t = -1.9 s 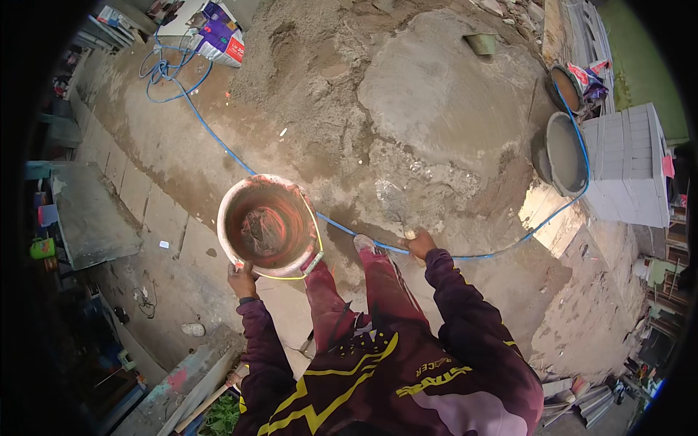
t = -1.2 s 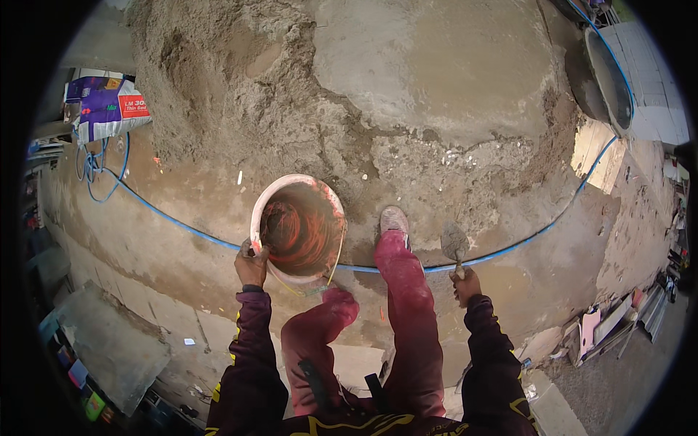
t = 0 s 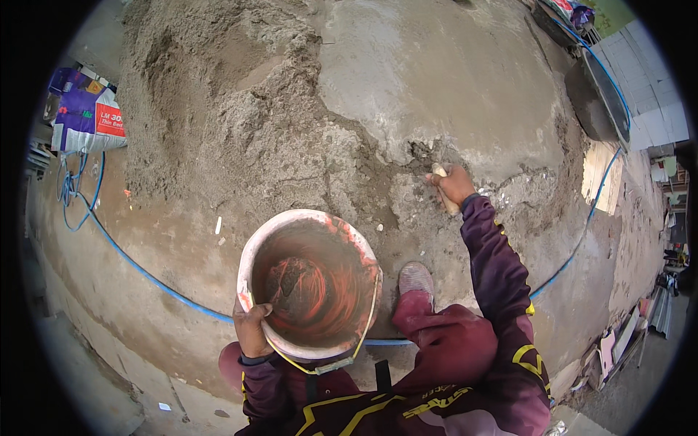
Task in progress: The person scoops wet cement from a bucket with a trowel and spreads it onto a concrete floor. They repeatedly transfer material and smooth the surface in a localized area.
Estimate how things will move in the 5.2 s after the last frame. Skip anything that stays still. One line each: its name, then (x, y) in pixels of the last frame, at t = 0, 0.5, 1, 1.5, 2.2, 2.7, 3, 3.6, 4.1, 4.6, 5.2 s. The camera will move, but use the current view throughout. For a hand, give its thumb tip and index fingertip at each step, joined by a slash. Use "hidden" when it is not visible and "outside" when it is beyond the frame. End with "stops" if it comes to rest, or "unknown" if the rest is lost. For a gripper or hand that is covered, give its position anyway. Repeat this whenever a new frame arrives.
cement-stained orange bucket: (309, 284) (331, 286) (330, 284) (331, 280) (318, 282) (319, 287) (316, 285) (293, 293) (297, 297) (296, 302) (292, 305)
wooden-handled trowel: (435, 170) (447, 169) (478, 193) (462, 182) (449, 180) (471, 184) (455, 183) (492, 190) (477, 192) (462, 194) (472, 173)
left hand: (264, 308)/(258, 283) (296, 303)/(291, 282) (299, 299)/(293, 284) (294, 295)/(284, 270) (274, 300)/(266, 280) (279, 305)/(270, 286) (272, 306)/(263, 284) (257, 333)/(245, 311) (289, 316)/(255, 302) (279, 333)/(272, 328) (272, 344)/(260, 332)
right hand: (427, 176)/(434, 179) (450, 192)/(459, 185) (471, 200)/(479, 205) (459, 199)/(464, 195) (453, 211)/(453, 209) (472, 199)/(476, 198) (462, 209)/(465, 200) (500, 213)/(502, 200) (418, 211)/(419, 211) (462, 208)/(465, 199) (484, 192)/(481, 183)

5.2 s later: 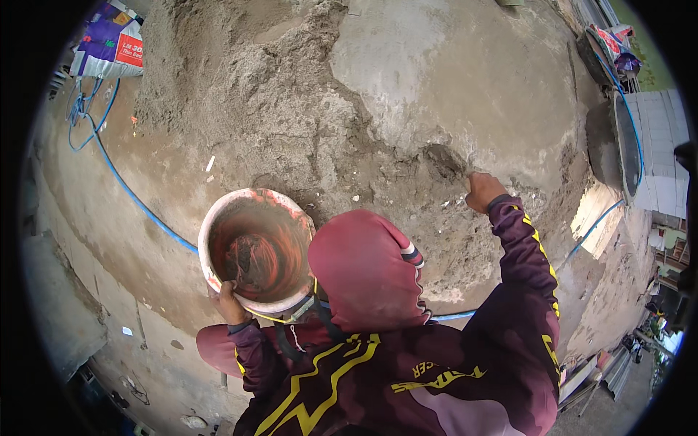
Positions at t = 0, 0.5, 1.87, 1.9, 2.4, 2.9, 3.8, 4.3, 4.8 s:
cement-stained orange bucket: (257, 251) (261, 239) (265, 234) stops
wooden-handled trowel: (459, 171) (477, 160) (443, 157) (443, 156) (455, 192) (425, 191) (468, 212) (440, 188) (437, 233)
left hand: (231, 282)/(223, 269) (231, 267)/(223, 256) (234, 263)/(226, 252) (235, 261)/(228, 249) (233, 257)/(225, 244) (233, 268)/(224, 258) (233, 262)/(223, 249) (230, 265)/(224, 254) (234, 259)/(227, 245)
right hand: (466, 193)/(466, 183) (490, 189)/(491, 179) (451, 177)/(456, 169) (449, 173)/(454, 163) (451, 207)/(456, 204) (422, 198)/(420, 195) (460, 236)/(461, 233) (428, 201)/(433, 195) (436, 258)/(431, 253)

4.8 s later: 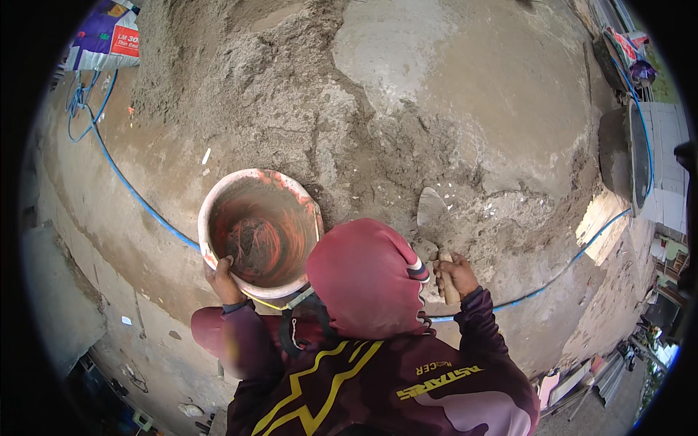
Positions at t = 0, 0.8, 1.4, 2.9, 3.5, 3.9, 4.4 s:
cement-stained orange bucket: (260, 233) (261, 231) (262, 233) (289, 223) stops
wooden-handled trowel: (440, 238) (443, 153) (421, 206) (454, 191) (437, 196) (464, 225) (421, 209)
left hand: (228, 259)/(221, 244) (226, 249)/(223, 242) (228, 261)/(223, 252) (251, 251)/(241, 233) (249, 243)/(240, 226) (248, 247)/(242, 234) (250, 250)/(244, 235)
right hand: (436, 264)/(432, 258) (437, 189)/(445, 173) (414, 216)/(412, 216) (444, 195)/(445, 198) (424, 215)/(431, 209) (448, 244)/(452, 240) (416, 223)/(417, 217)

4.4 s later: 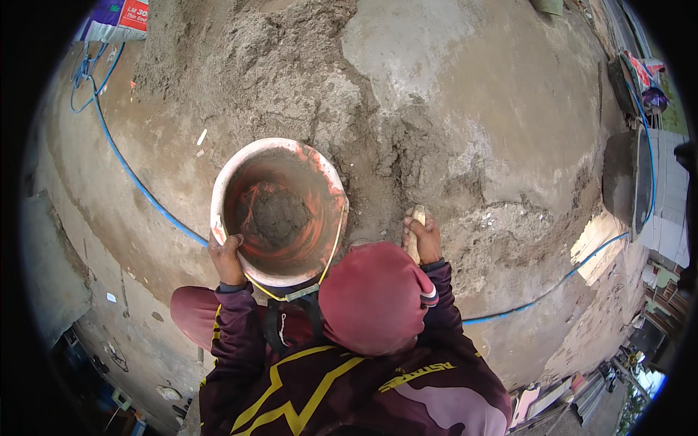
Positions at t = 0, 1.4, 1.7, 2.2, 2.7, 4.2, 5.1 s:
wooden-handled trowel: (418, 211) (428, 208) (429, 178) (441, 243) (405, 218) (427, 230) (439, 173)
right hand: (411, 225)/(412, 220) (415, 223)/(417, 217) (424, 202)/(439, 191) (433, 261)/(433, 260) (399, 228)/(398, 223) (417, 241)/(421, 242) (436, 194)/(448, 184)

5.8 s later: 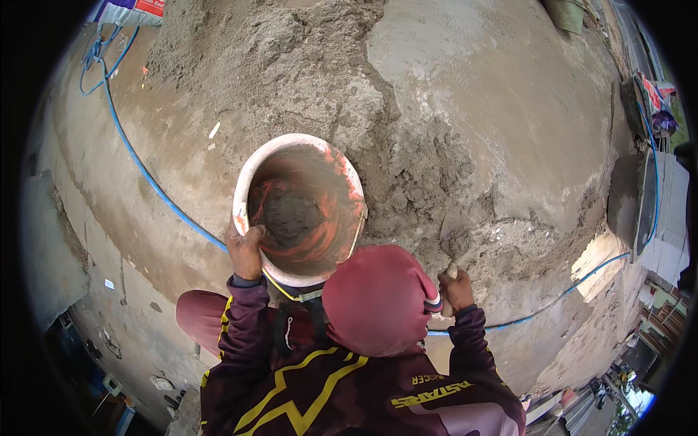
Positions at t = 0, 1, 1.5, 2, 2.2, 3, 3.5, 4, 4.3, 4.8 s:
wooden-handled trowel: (454, 256) (434, 236) (437, 214) (447, 233) (418, 235) (432, 197) (416, 215) (437, 239) (415, 219) (425, 204)
left hand: (257, 230)/(254, 213) (270, 212)/(255, 193) (251, 217)/(248, 208) (254, 212)/(247, 196) (255, 210)/(249, 192) (260, 211)/(251, 196) (270, 203)/(253, 186) (242, 212)/(241, 202) (250, 208)/(246, 200) (242, 208)/(238, 198)
right hand: (441, 276)/(442, 275) (425, 254)/(425, 237) (433, 250)/(446, 234) (427, 253)/(441, 244) (415, 243)/(425, 237) (424, 199)/(427, 194) (404, 225)/(405, 210) (440, 270)/(441, 271) (408, 223)/(409, 224) (420, 203)/(421, 204)

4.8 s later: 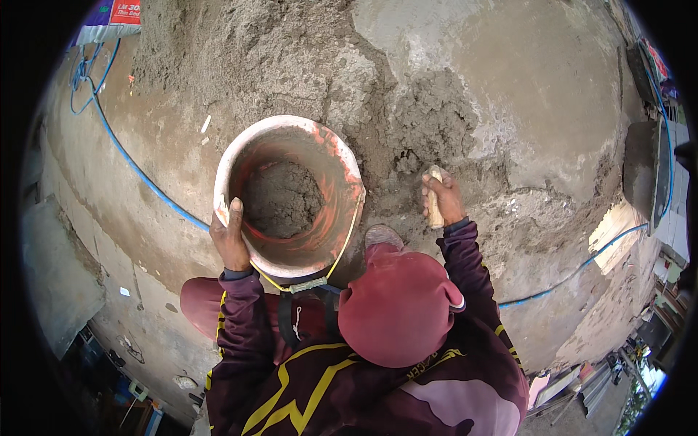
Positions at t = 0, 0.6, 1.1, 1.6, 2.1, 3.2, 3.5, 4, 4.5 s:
wooden-handled trowel: (433, 178) (465, 152) (460, 169) (447, 193) (433, 227) (350, 176) (486, 215) (447, 192) (448, 169)
right hand: (428, 176)/(429, 177) (446, 187)/(461, 178) (448, 208)/(464, 194) (435, 213)/(447, 206) (426, 250)/(427, 245) (365, 213)/(366, 195) (469, 239)/(473, 235) (438, 207)/(446, 194) (449, 200)/(455, 183)

